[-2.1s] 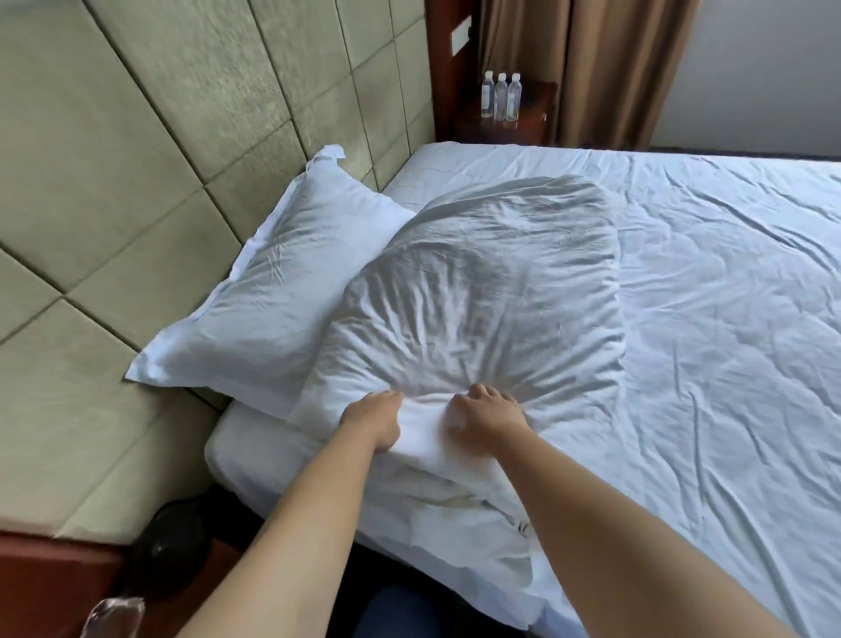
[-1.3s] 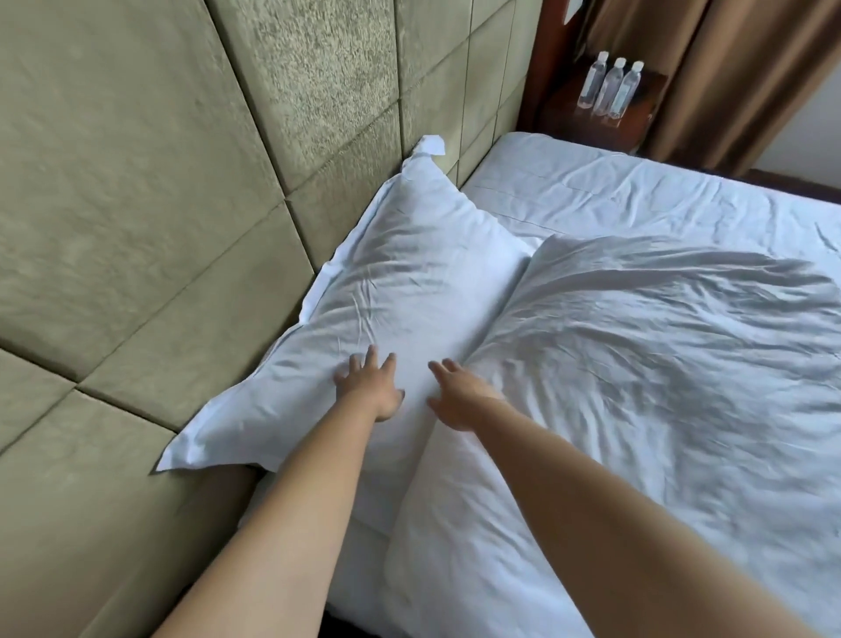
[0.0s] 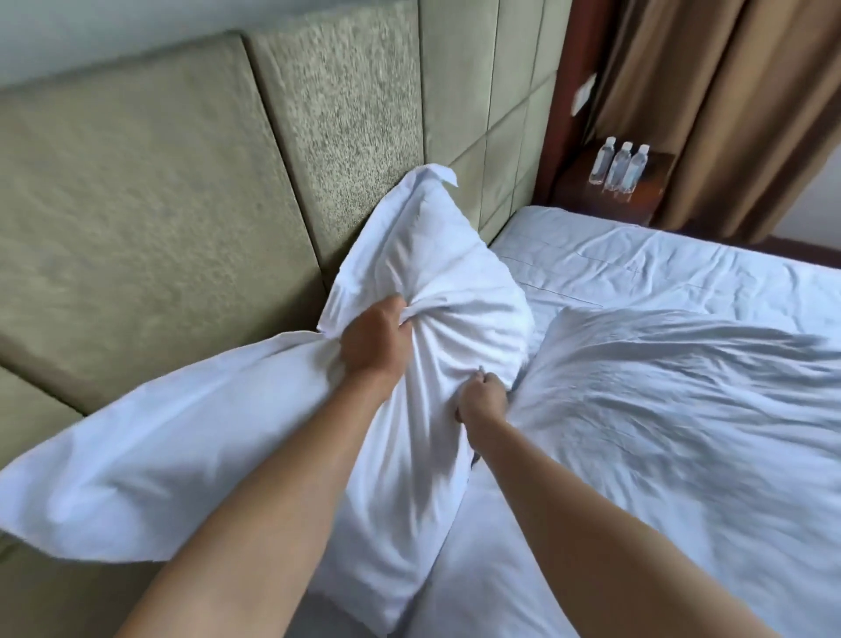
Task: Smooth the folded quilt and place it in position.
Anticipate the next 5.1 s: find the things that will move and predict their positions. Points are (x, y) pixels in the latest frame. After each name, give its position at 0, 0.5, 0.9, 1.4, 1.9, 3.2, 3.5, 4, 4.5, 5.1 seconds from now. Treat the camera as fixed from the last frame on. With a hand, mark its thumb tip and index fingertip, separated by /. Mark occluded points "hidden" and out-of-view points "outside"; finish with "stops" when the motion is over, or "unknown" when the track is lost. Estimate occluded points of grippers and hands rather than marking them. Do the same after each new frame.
white pillow: (394, 401) (572, 552) outside (782, 609) (724, 565) (634, 535) (621, 503) (672, 494) (681, 506) (709, 586)
left hand: (406, 314)/(399, 322) (503, 280)/(505, 344) (798, 368)/(807, 447) (745, 475)/(717, 414) (722, 461)/(704, 403) (551, 440)/(550, 465) (544, 384)/(552, 380) (529, 410)/(522, 417) (510, 478)/(486, 487) (427, 597)/(406, 601)
right hand: (480, 370)/(465, 382) (785, 336)/(735, 359) outside outside (801, 495)/(818, 438) (598, 406)/(605, 379) (601, 370)/(597, 347) (553, 413)/(565, 374) (547, 467)/(548, 419) (495, 575)/(485, 522)

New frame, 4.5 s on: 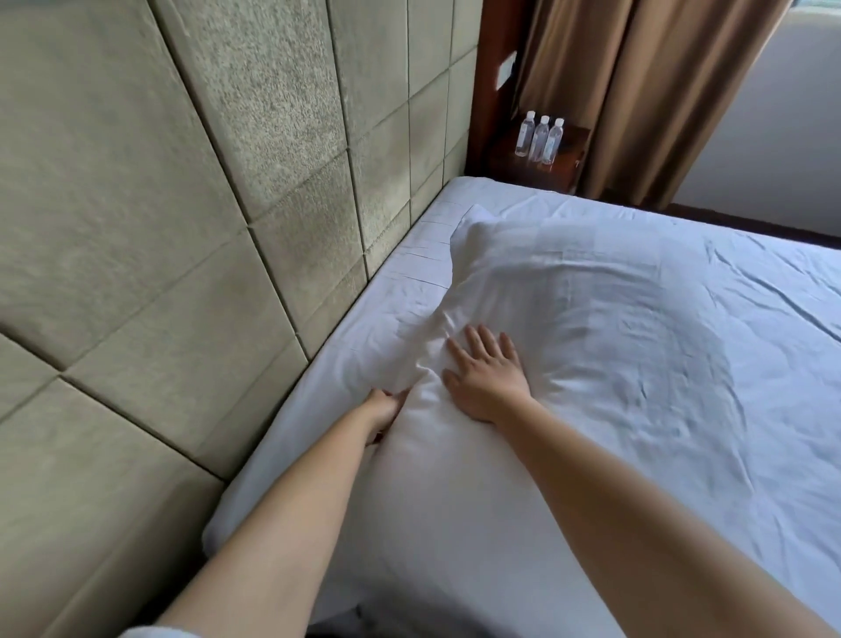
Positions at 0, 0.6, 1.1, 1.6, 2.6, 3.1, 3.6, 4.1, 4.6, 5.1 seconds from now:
white pillow: (552, 388) (561, 433) (528, 398) (543, 361) (543, 361) (427, 293) (401, 297) (387, 289) (373, 348) (366, 325)
folded white quilt: outside outside outside outside (434, 410) (299, 344) (285, 351) (385, 365) (512, 384) (512, 384)
left hand: (421, 382)/(405, 397) (354, 482)/(339, 494) (341, 462)/(342, 466) (381, 432)/(350, 421) (382, 429)/(392, 426) (260, 356)/(264, 351) (267, 361)/(265, 342) (208, 337)/(211, 345) (321, 396)/(304, 361) (308, 386)/(290, 358)
right hand: (446, 366)/(450, 331) (401, 445)/(398, 413) (370, 417)/(374, 415) (396, 392)/(386, 386) (411, 344)/(412, 351) (290, 271)/(292, 273) (272, 303)/(274, 297) (278, 288)/(275, 276) (385, 370)/(379, 329) (343, 380)/(346, 335)

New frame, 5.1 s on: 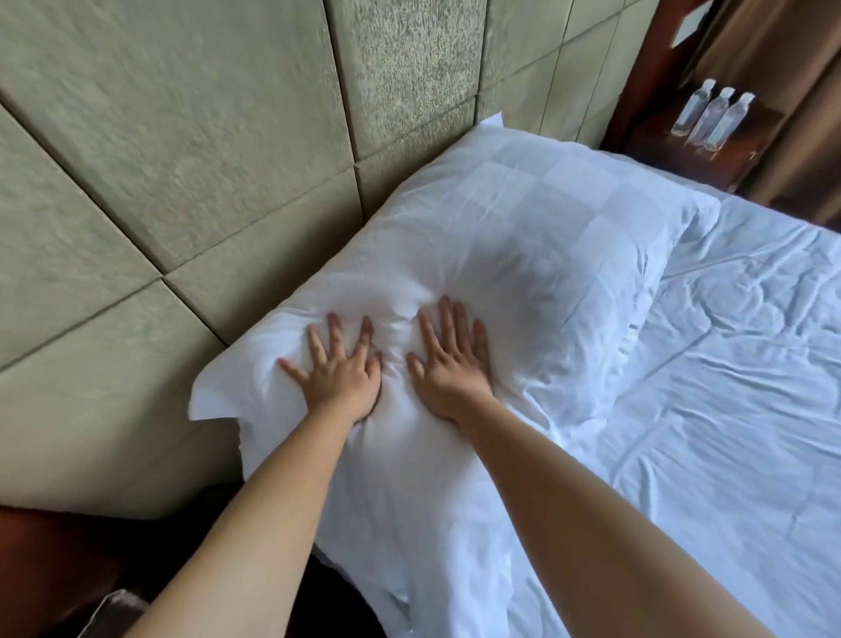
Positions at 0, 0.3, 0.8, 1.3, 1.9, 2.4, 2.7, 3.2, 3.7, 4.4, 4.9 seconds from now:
white pillow: (453, 289) (453, 289) (453, 289) (463, 321) (442, 317) (443, 269) (443, 311) (491, 357) (529, 384) (508, 399) (463, 567)
folded white quilt: (598, 414) (598, 414) (598, 414) (598, 414) (598, 414) (598, 414) (598, 414) (598, 414) (598, 414) (598, 414) (570, 429)
left hand: (376, 347)/(365, 313) (374, 352)/(363, 318) (439, 500)/(356, 479) outside (351, 509)/(374, 524) (278, 365)/(265, 322) (337, 433)/(361, 453) (404, 530)/(377, 524) (489, 609)/(434, 585) outside/(402, 621) unknown
right hand: (412, 351)/(426, 304) (407, 358)/(421, 310) (513, 506)/(562, 456) (538, 590)/(548, 601) (421, 505)/(427, 516) (339, 414)/(343, 424) (389, 493)/(417, 498) (526, 531)/(509, 592) (538, 544)/(544, 570) (479, 598)/(494, 575) unknown

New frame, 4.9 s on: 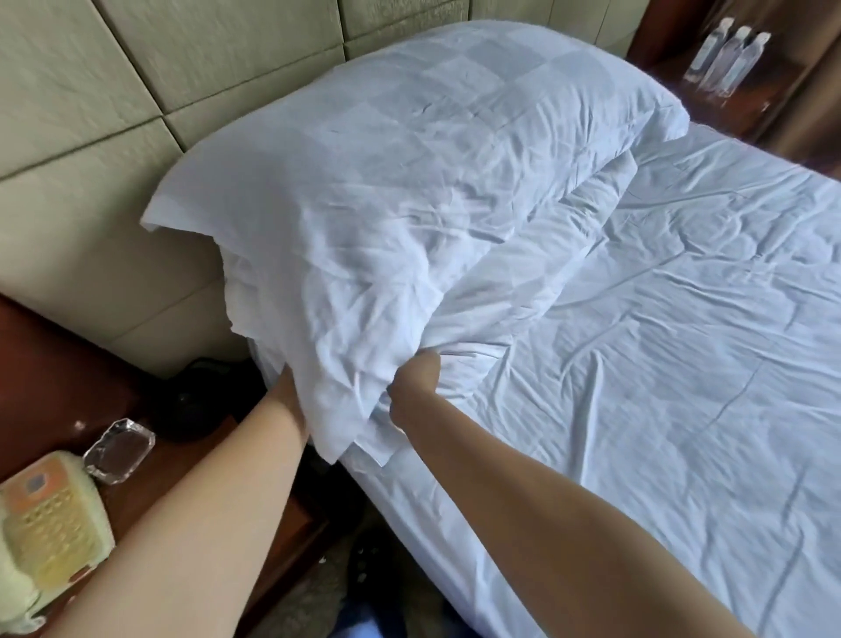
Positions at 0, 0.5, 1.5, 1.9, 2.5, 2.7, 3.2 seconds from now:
folded white quilt: (511, 290) (497, 307) (492, 301) (469, 303) (476, 304) (481, 299) (498, 295)

